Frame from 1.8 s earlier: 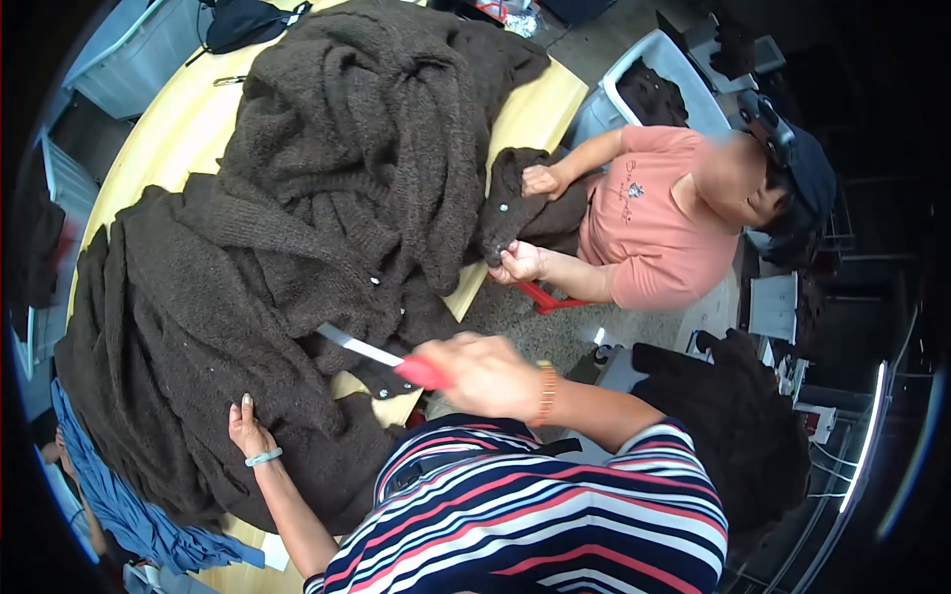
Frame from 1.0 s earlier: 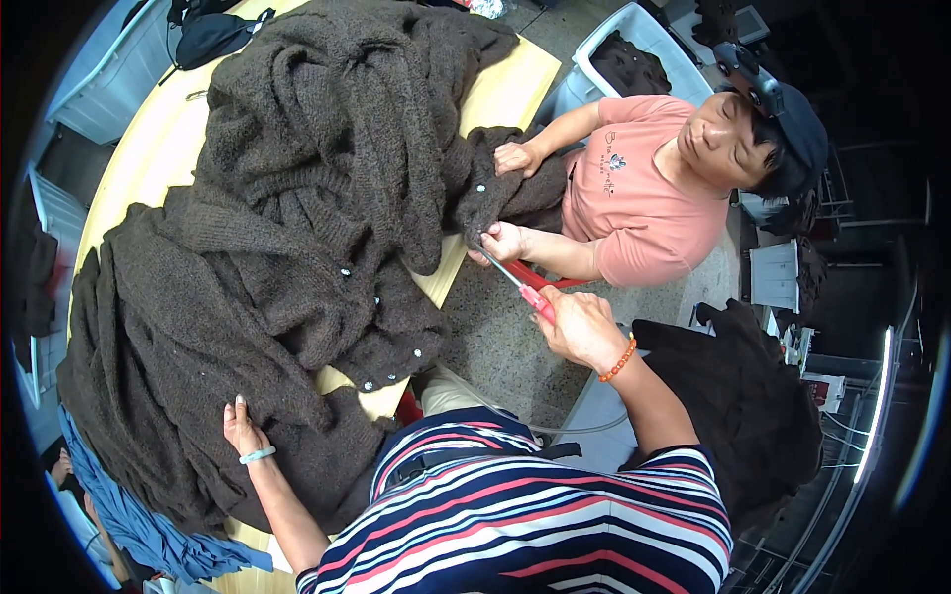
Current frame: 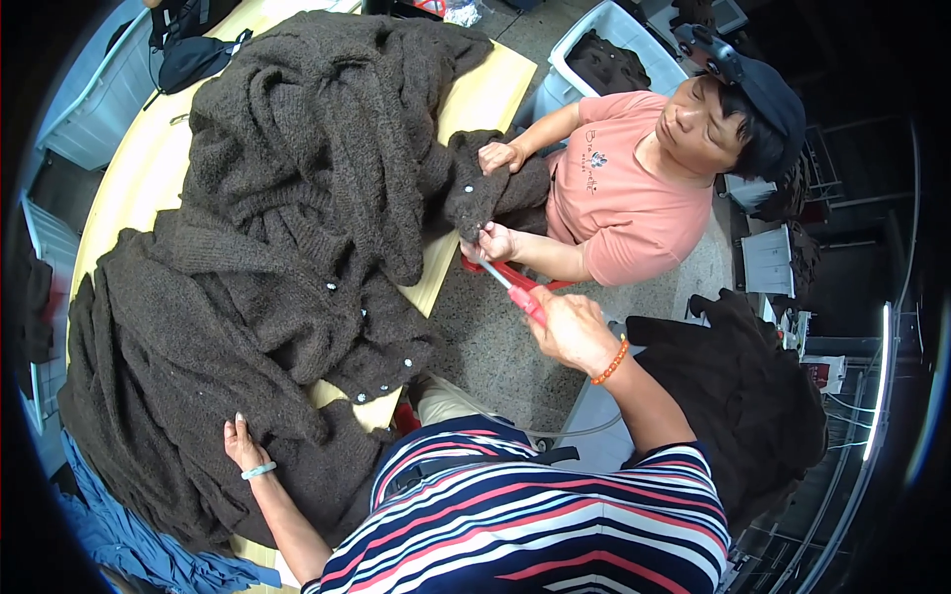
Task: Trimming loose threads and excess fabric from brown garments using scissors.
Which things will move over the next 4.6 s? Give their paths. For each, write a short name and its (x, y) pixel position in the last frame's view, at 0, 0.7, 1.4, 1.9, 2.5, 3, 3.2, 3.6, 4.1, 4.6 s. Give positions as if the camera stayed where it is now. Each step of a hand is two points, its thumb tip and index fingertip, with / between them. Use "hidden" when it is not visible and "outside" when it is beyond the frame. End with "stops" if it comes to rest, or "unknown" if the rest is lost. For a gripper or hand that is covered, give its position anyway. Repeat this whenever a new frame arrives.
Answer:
red-handled tool with metal blade: (517, 296) (359, 389) (307, 412) (261, 404) (257, 394) (220, 377) (226, 392) (237, 371) (264, 360) (350, 175)
brown knit cardigan: (230, 312) (229, 348) (216, 338) (210, 336) (207, 339) (206, 336) (206, 340) (203, 341) (212, 327) (164, 252)
left hand: (239, 415)/(237, 416) (248, 411)/(242, 407) (245, 408)/(237, 402) (223, 397)/(221, 398) (199, 382)/(194, 375) (193, 377)/(188, 374) (192, 380)/(189, 382) (198, 380)/(194, 382) (261, 358)/(222, 360) (197, 175)/(200, 203)
right hand: (528, 319)/(535, 301) (386, 391)/(367, 379) (327, 412)/(317, 400) (279, 406)/(279, 394) (273, 398)/(270, 385) (239, 387)/(241, 371) (243, 396)/(243, 380) (256, 382)/(255, 363) (281, 369)/(276, 355) (345, 220)/(333, 196)

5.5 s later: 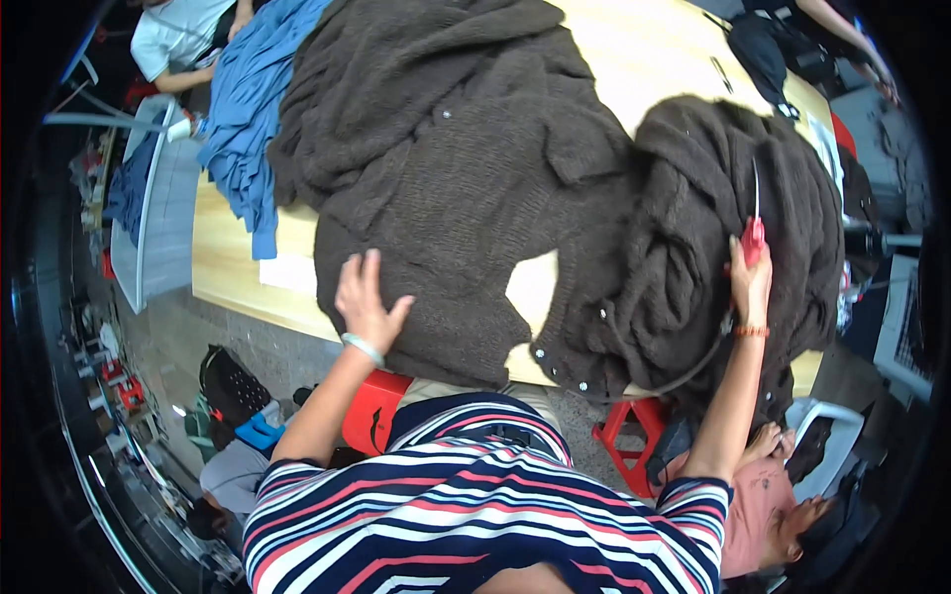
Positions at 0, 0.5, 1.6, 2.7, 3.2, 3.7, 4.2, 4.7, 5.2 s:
red-handled tool with metal blade: (755, 230) (544, 269) (619, 194) (542, 161) (796, 197) (836, 318) (596, 350) (525, 316) (460, 294)
brown knit cardigan: (468, 223) (486, 223) (513, 156) (508, 212) (565, 216) (546, 206) (513, 240) (508, 237) (510, 231)
left hand: (415, 303)/(382, 254) (457, 316)/(424, 279) (453, 178)/(433, 137) (431, 206)/(458, 160) (458, 151)/(493, 108) (400, 107)/(429, 84) (382, 233)/(370, 198) (404, 219)/(409, 221) (403, 227)/(408, 225)
right hand: (732, 237)/(740, 233) (536, 297)/(547, 259) (608, 220)/(622, 195) (554, 195)/(549, 160) (743, 211)/(759, 162) (792, 323)/(810, 293) (598, 374)/(598, 348) (525, 338)/(532, 313) (473, 314)/(485, 300)

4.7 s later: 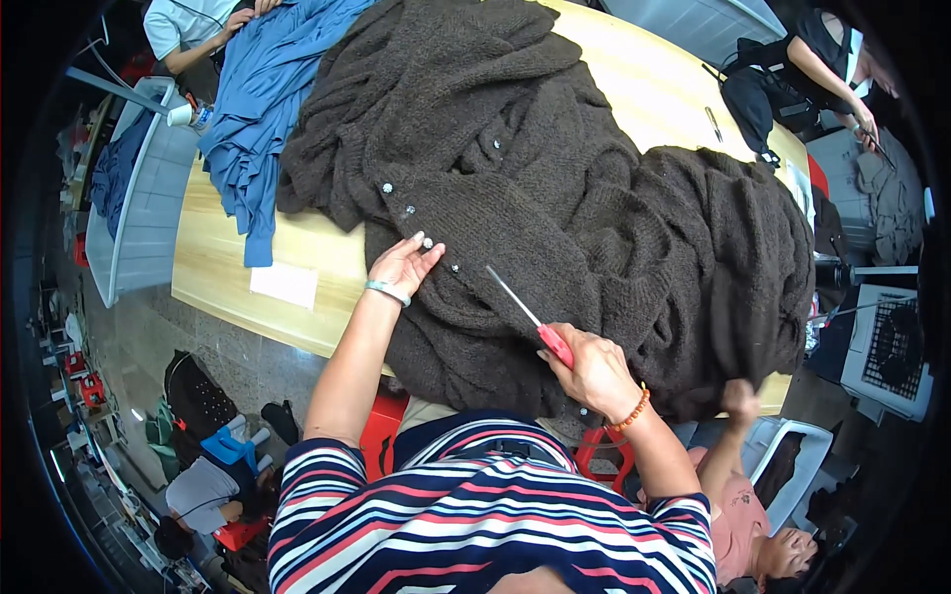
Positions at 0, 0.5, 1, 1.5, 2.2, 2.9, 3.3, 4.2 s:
red-handled tool with metal blade: (545, 334) (481, 311) (472, 295) (460, 283) (443, 257) (469, 279) (520, 327) (649, 248)
brown knit cardigan: (513, 260) (516, 255) (514, 256) (512, 254) (510, 251) (517, 259) (524, 265) (506, 223)
left hand: (417, 233)/(421, 236) (415, 241)/(419, 240) (398, 220)/(404, 220) (400, 227)/(406, 226) (394, 203)/(398, 204) (398, 209)/(402, 211) (450, 263)/(440, 253) (403, 166)/(388, 143)
right hand: (546, 355)/(551, 332) (493, 331)/(505, 318) (482, 316)/(489, 300) (467, 305)/(478, 290) (448, 278)/(463, 268) (473, 300)/(487, 290) (522, 345)/(532, 331) (626, 275)/(646, 248)

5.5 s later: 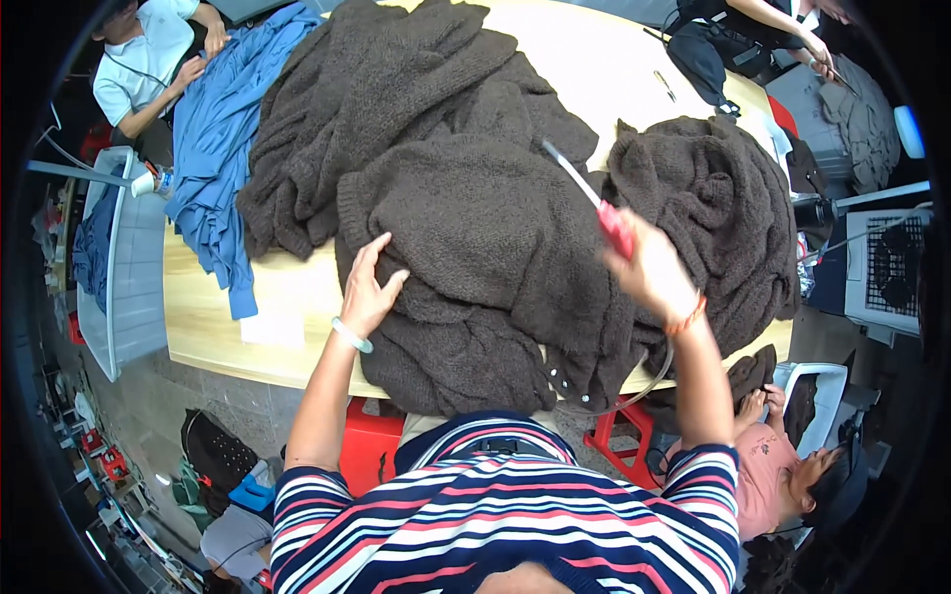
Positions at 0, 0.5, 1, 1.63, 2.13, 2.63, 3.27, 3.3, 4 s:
red-handled tool with metal blade: (608, 215) (485, 331) (536, 282) (604, 250) (605, 340) (633, 322) (623, 336) (620, 333) (560, 278)
brown knit cardigan: (483, 230) (481, 247) (459, 261) (498, 276) (488, 268) stops
left hand: (401, 270)/(383, 230) (413, 301)/(410, 297) (231, 378)/(261, 306) (487, 249)/(464, 200) (534, 321)/(550, 280) (571, 327)/(579, 316) (585, 334)/(609, 310) (584, 335)/(609, 311) (582, 330)/(592, 321)
right hand: (606, 253)/(612, 229) (495, 350)/(496, 330) (543, 319)/(545, 289) (594, 268)/(601, 260) (607, 358)/(621, 347) (630, 342)/(640, 328) (626, 354)/(640, 350) (624, 350)/(638, 347) (574, 295)/(586, 294)

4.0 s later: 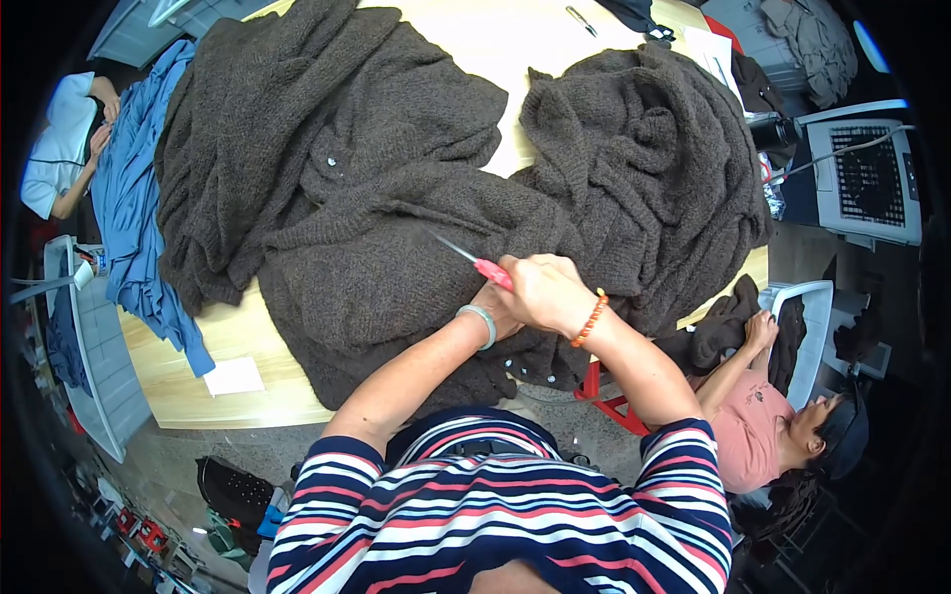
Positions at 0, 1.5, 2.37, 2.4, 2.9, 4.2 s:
red-handled tool with metal blade: (484, 267) (558, 340) (553, 329) (554, 329) (515, 331) (468, 309)
brown knit cardigan: (416, 260) (443, 260) (426, 265) (423, 265) (419, 265) (410, 266)
left hand: (530, 305)/(540, 292) (474, 268)/(465, 261) (422, 240)/(436, 211) (424, 243)/(435, 216) (438, 260)/(418, 249) (394, 231)/(387, 241)
right hand: (502, 283)/(518, 277) (566, 361)/(577, 347) (557, 351)/(567, 339) (557, 351)/(567, 339) (536, 349)/(545, 336) (485, 331)/(495, 317)

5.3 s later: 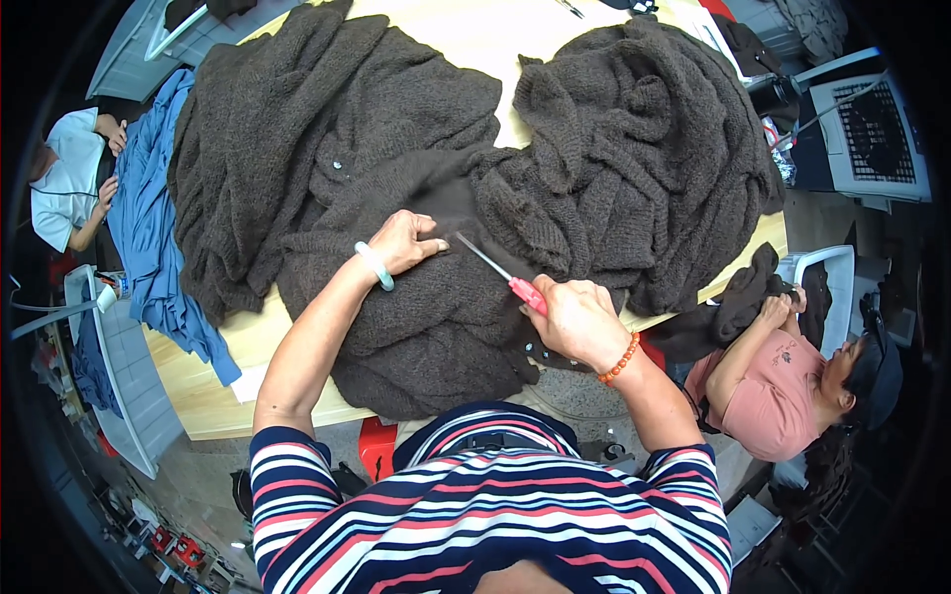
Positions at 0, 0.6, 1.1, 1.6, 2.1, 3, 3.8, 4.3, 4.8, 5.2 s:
red-handled tool with metal blade: (517, 287) (529, 287) (475, 305) (513, 298) (508, 299) (450, 333) (454, 298) (439, 282) (493, 308) (500, 323)
left hand: (443, 243)/(439, 240) (413, 233)/(404, 229) (388, 239)/(386, 232) (431, 252)/(415, 214) (426, 249)/(413, 249) (407, 302)/(441, 315) (443, 303)/(432, 265) (441, 302)/(432, 268) (415, 269)/(402, 235) (382, 241)/(372, 232)
right hand: (526, 314)/(538, 299) (537, 308)/(547, 296) (492, 320)/(503, 306) (519, 317)/(531, 304) (521, 320)/(529, 310) (478, 360)/(471, 325) (493, 319)/(501, 312) (479, 309)/(484, 300) (526, 339)/(521, 317) (534, 351)/(529, 334)

